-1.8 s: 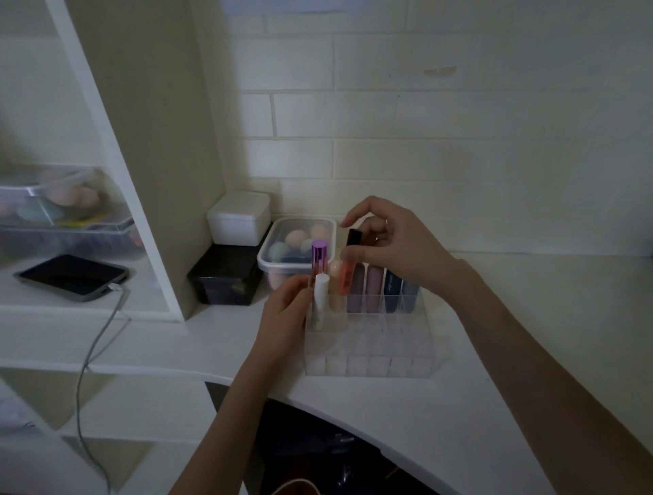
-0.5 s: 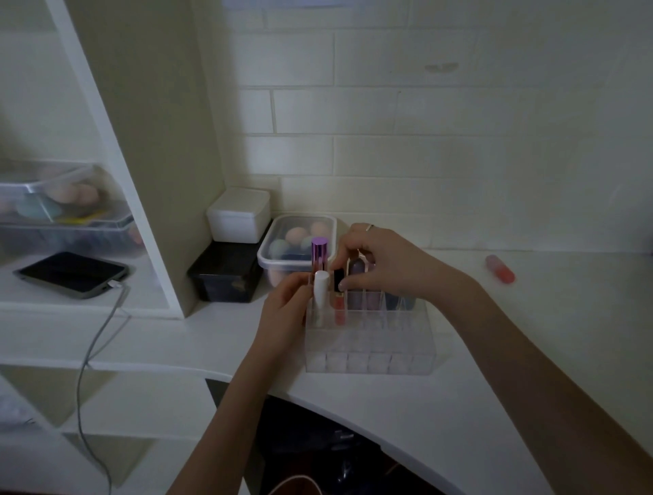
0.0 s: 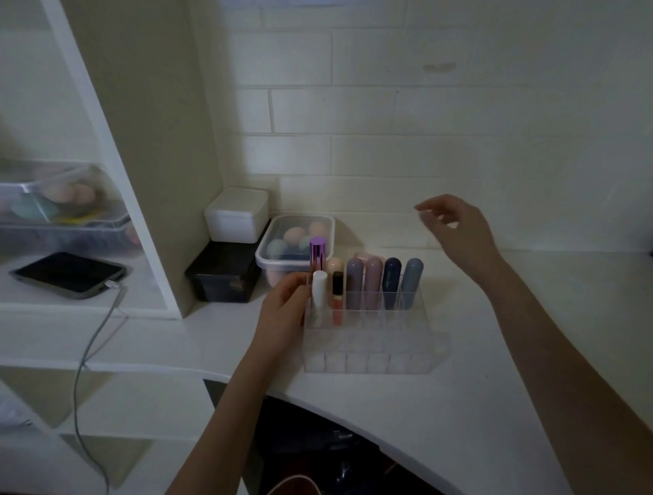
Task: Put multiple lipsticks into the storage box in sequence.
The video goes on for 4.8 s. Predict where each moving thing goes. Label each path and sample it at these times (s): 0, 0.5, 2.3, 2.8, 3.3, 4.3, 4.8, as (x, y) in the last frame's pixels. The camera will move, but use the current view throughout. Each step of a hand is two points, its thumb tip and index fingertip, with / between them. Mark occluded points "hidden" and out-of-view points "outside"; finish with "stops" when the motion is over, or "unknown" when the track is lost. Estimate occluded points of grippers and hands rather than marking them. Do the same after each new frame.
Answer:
clear acrylic lipstick storage box: (366, 331) (367, 331) (362, 351) (361, 356) (359, 357) (357, 344) (357, 343)
dark red lipstick: hidden hidden hidden hidden (378, 272) (389, 264) (412, 257)
left hand: (312, 282)/(329, 283) (311, 282)/(329, 282) (307, 284)/(321, 295) (310, 283)/(322, 293) (310, 283)/(324, 292) (302, 280)/(315, 290) (300, 281)/(318, 288)
right hand: (421, 211)/(416, 207) (470, 272)/(467, 268) (380, 272)/(376, 276) unknown

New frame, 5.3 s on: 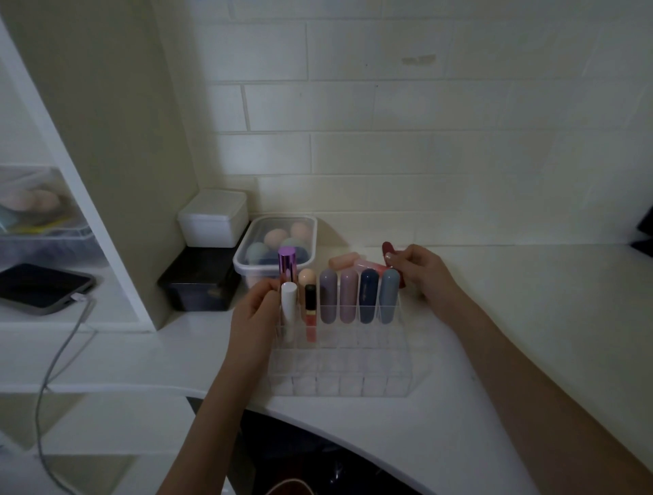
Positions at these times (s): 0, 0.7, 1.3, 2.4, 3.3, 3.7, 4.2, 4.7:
dark red lipstick: (393, 262) hidden hidden (357, 240) (326, 315) stops
coral and pink gradient lipstick: (371, 266) (371, 266) (371, 266) (371, 266) (371, 266) (371, 266) (338, 262) (348, 254)
right hand: (383, 257)/(396, 267) (403, 258)/(394, 255) (374, 275)/(372, 265) (359, 228)/(370, 206) (334, 252)/(327, 251) (359, 267)/(364, 241) (332, 268)/(327, 259) (342, 252)/(351, 259)

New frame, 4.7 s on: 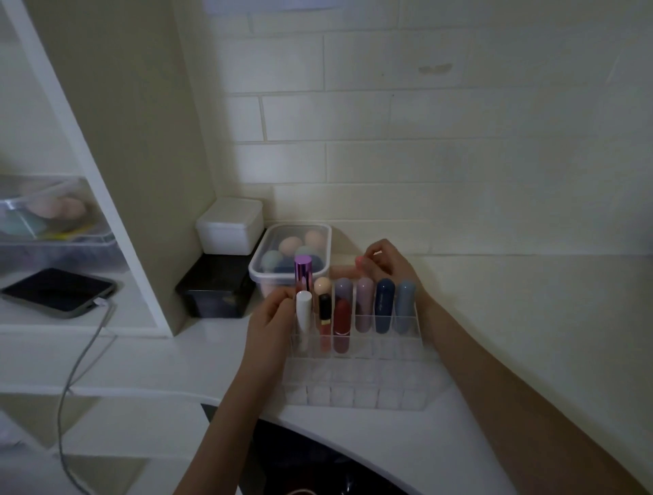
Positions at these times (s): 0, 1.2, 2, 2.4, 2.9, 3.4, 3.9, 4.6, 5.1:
coral and pink gradient lipstick: (364, 264) (397, 266) (361, 323) stops
pale peach lipstick: (344, 272) (344, 272) (344, 272) (344, 272) (344, 272) (384, 278) (439, 287) (379, 329) (382, 348)
right hand: (357, 261)/(365, 268) (414, 260)/(414, 249) (372, 286)/(370, 304) (395, 303)/(384, 272) unknown

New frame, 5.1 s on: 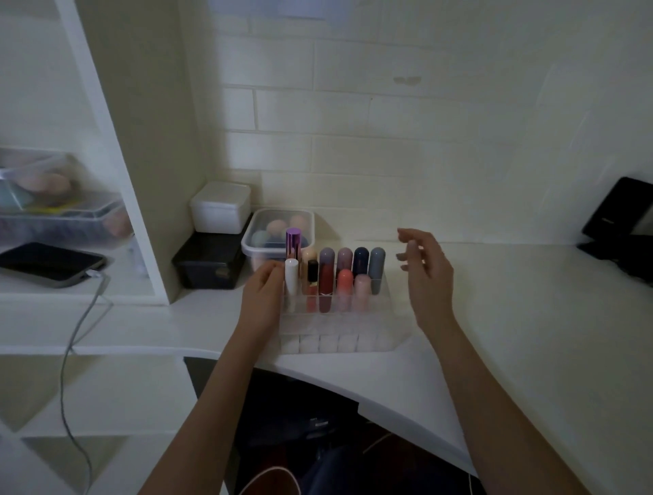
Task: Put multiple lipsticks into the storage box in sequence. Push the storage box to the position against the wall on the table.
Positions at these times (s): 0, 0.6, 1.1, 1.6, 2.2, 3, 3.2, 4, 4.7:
clear acrylic lipstick storage box: (336, 314) (332, 327) (333, 324) (335, 319) (335, 320) (334, 319) (333, 319) (336, 313) (366, 248)
pale greenish-white lipstick: hidden hidden hidden hidden (400, 243) (389, 281) (380, 296) stops
left hand: (281, 267)/(296, 276) (288, 262)/(304, 268) (288, 262)/(305, 268) (288, 261)/(305, 267) (288, 261)/(305, 266) (285, 263)/(300, 269) (283, 262)/(301, 267) (276, 280)/(290, 283) (346, 276)/(357, 239)
right hand: (412, 242)/(396, 234) (375, 294)/(356, 270) (356, 281)/(350, 264) (364, 254)/(353, 244) (404, 241)/(401, 229) (389, 281)/(397, 265) (374, 290)/(374, 286) (383, 291)/(374, 281) (400, 239)/(396, 245)

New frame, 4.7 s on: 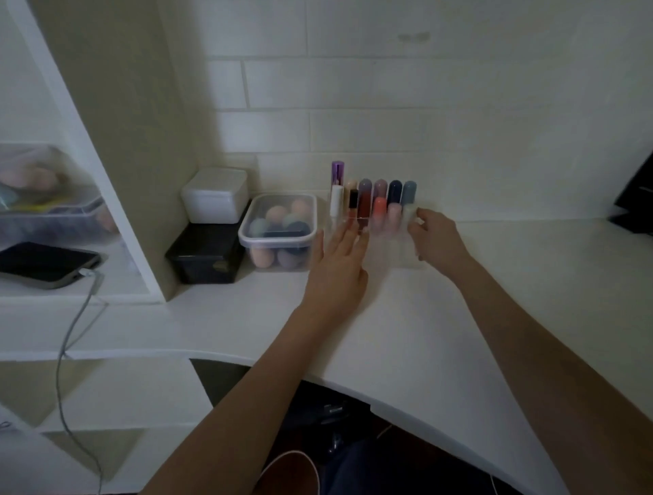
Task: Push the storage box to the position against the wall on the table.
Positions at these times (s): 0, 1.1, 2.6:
clear acrylic lipstick storage box: (373, 233) (360, 220) (360, 222)
pale greenish-white lipstick: (408, 217) (389, 204) hidden
left hand: (353, 264)/(364, 223) (368, 250)/(364, 202) (353, 246)/(356, 243)
right hand: (412, 221)/(406, 228) (386, 185)/(376, 178) (375, 199)/(373, 195)

